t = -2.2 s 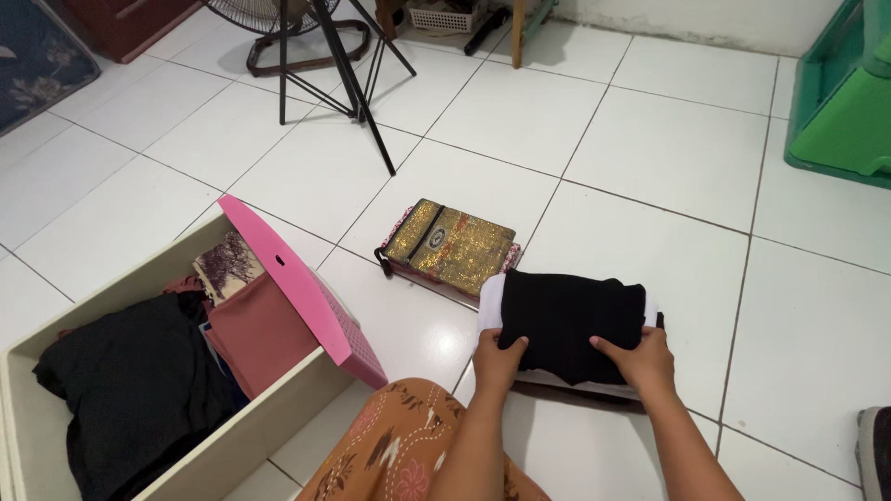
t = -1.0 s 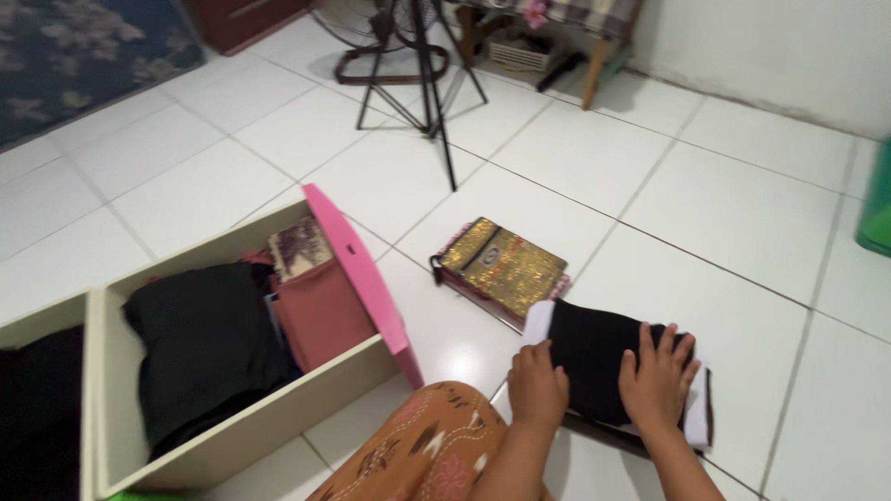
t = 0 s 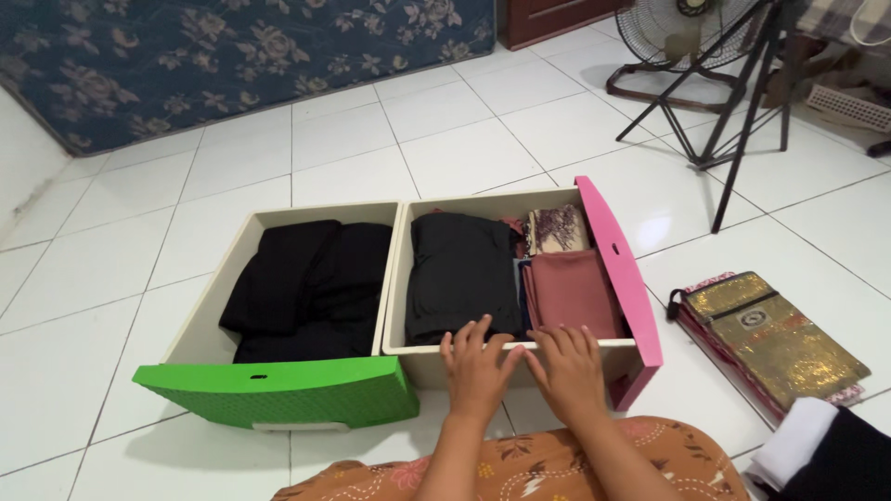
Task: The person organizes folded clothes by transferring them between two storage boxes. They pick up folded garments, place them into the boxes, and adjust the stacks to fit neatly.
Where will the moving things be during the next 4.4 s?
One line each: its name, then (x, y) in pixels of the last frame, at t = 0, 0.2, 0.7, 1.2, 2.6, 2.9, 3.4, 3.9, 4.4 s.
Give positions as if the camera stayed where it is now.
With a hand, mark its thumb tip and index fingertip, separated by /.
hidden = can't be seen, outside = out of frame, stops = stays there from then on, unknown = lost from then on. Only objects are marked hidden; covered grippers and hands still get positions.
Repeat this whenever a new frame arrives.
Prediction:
drawer box with green front: (290, 313) (290, 313) (290, 313) (290, 313) (287, 308) (288, 309) (284, 311) (275, 310) (264, 304)
left hand: (519, 350)/(507, 339) (519, 347)/(508, 343) (520, 344)/(511, 343) (427, 309)/(417, 299) (370, 315)/(369, 322) (370, 315)/(367, 321) (366, 321)/(363, 322) (348, 326)/(337, 328) (326, 322)/(320, 307)
right hand: (527, 353)/(536, 331) (525, 353)/(530, 339) (526, 348)/(531, 338) (522, 348)/(530, 337) (512, 342)/(519, 325) (437, 321)/(434, 298) (400, 321)/(410, 298) (402, 322)/(413, 306) (400, 322)/(414, 307)

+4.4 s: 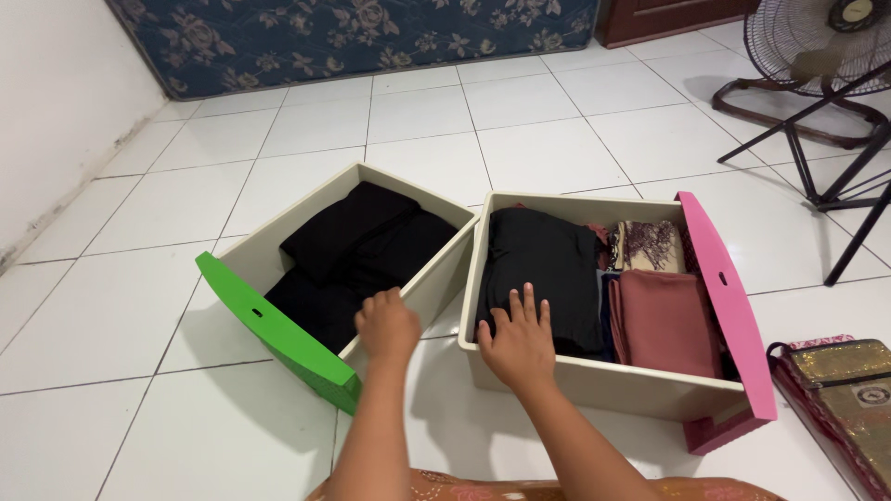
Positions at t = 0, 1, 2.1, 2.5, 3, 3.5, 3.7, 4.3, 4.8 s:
drawer box with green front: (341, 278) (330, 302) (327, 311) (327, 316) (336, 343) (344, 356) (348, 348) stops
drawer box with pink front: (607, 301) (607, 301) (606, 317) (595, 315) (613, 320) (623, 325) (621, 317) stops
left hand: (401, 309)/(396, 291) (448, 296)/(438, 282) (429, 330)/(424, 340) (463, 345)/(444, 353) (522, 381)/(477, 386) (519, 388)/(492, 406) (454, 334)/(441, 339) (454, 312)/(448, 293) (455, 309)/(451, 294)
right hand: (483, 324)/(496, 309) (489, 329)/(502, 316) (492, 346)/(502, 326) (486, 356)/(496, 331) (513, 384)/(519, 354) (535, 389)/(536, 359) (496, 363)/(492, 331) (464, 336)/(463, 302) (469, 335)/(466, 305)

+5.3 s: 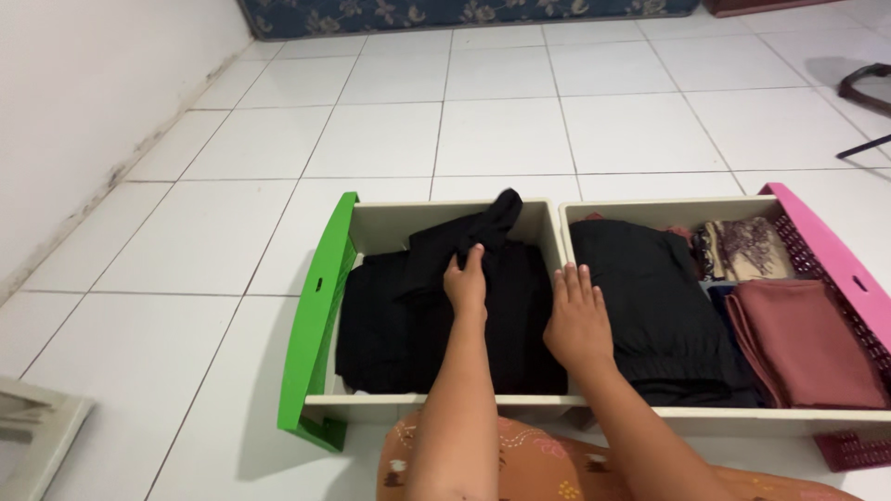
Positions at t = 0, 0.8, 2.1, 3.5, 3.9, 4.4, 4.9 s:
thin folded black garment: (464, 239) (457, 219) (550, 292) (658, 297) (661, 286) (655, 295) (655, 295)
left hand: (479, 245)/(470, 245) (456, 228)/(444, 222) (478, 267)/(517, 262) (626, 286)/(578, 238) (656, 295)/(636, 256) (655, 299)/(622, 264) (656, 296)/(620, 262)
right hand: (562, 311)/(563, 270) (541, 304)/(541, 276) (553, 304)/(537, 296) (700, 331)/(739, 306) (666, 344)/(700, 288) (645, 361)/(677, 299) (631, 380)/(668, 303)

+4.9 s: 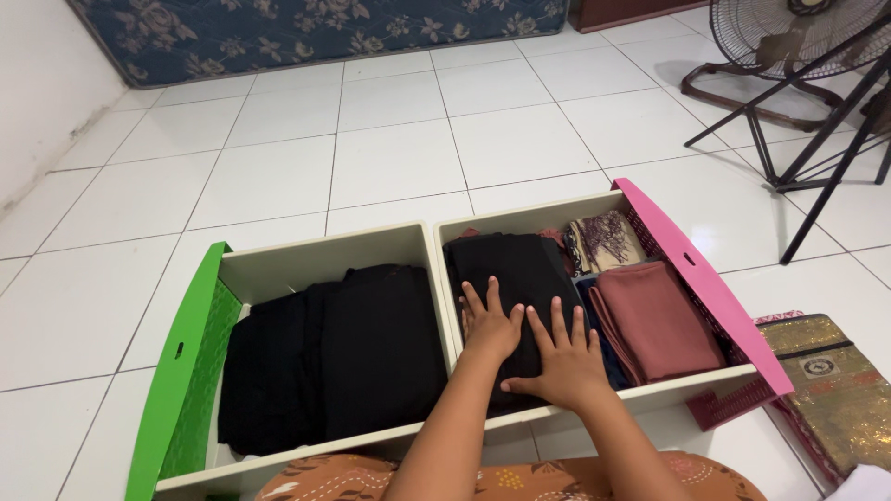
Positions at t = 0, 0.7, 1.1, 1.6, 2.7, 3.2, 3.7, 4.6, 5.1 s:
left hand: (522, 305)/(490, 276) (521, 305)/(486, 278) (508, 295)/(486, 272) (519, 300)/(501, 268) (350, 366)/(315, 347) (352, 351)/(320, 368) (368, 347)/(334, 330) (356, 358)/(337, 332) (359, 349)/(324, 348)
right hand: (504, 393)/(531, 310) (501, 392)/(528, 311) (493, 372)/(524, 296) (498, 379)/(531, 302) (401, 378)/(409, 339) stops

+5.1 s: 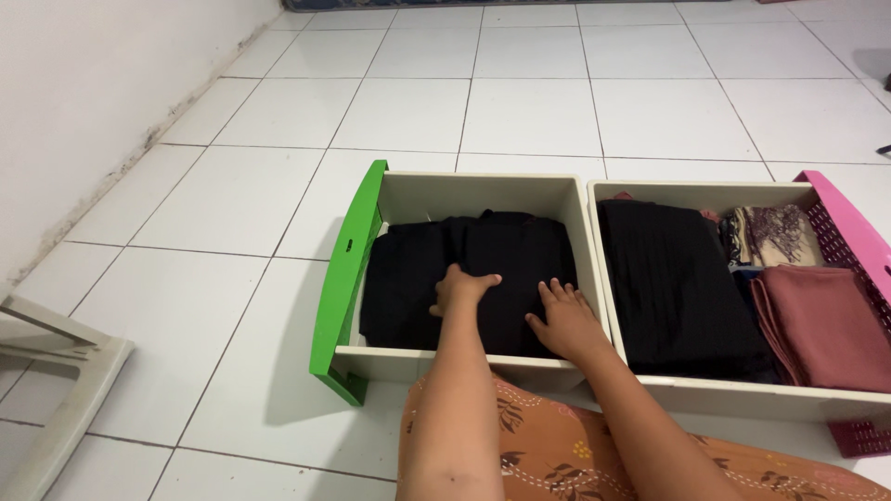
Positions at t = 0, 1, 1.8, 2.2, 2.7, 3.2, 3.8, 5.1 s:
left hand: (497, 279)/(459, 273) (502, 281)/(473, 264) (502, 303)/(455, 281) (506, 305)/(456, 283) (488, 277)/(476, 282) (487, 273)/(484, 281) (456, 256)/(438, 276) (487, 272)/(461, 293)
right hand: (531, 316)/(546, 281) (530, 317)/(543, 282) (531, 317)/(544, 281) (529, 315)/(544, 280) (518, 345)/(524, 280) (518, 321)/(526, 282) (534, 303)/(545, 273) (509, 320)/(515, 311)

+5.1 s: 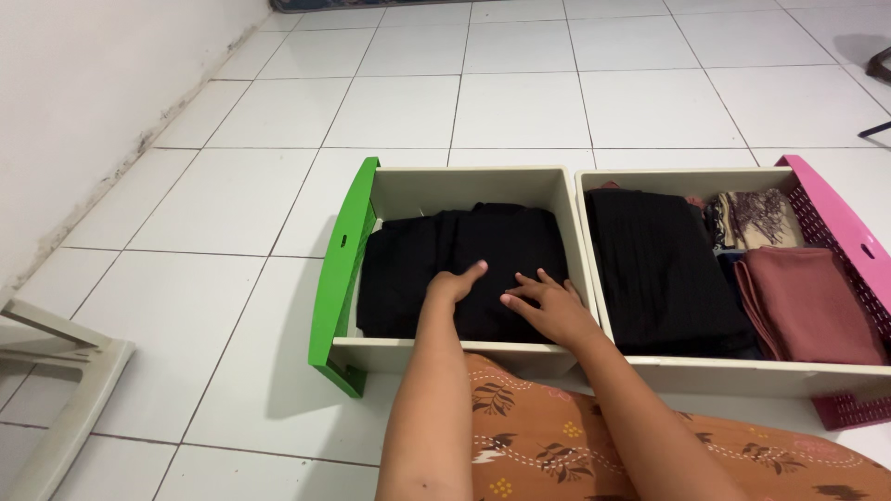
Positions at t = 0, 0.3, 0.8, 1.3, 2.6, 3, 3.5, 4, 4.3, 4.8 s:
thick folded black garment: (507, 267) (508, 263) (514, 256) (506, 264) (501, 261) (492, 263) (490, 230) (532, 234) (683, 164) outside
left hand: (483, 260)/(458, 281) (497, 281)/(471, 253) (512, 282)/(517, 251) (477, 272)/(463, 260) (463, 280)/(442, 272) (458, 265)/(455, 285) (442, 230)/(477, 259) (471, 221)/(505, 219) (619, 146)/(633, 145) (870, 407)/(797, 337)
right hand: (503, 305)/(510, 296) (511, 300)/(515, 294) (527, 297)/(527, 290) (538, 294)/(536, 271) (499, 294)/(539, 263) (515, 265)/(553, 245) (499, 206)/(519, 198) (561, 197)/(574, 188) (748, 147)/(747, 140) outside

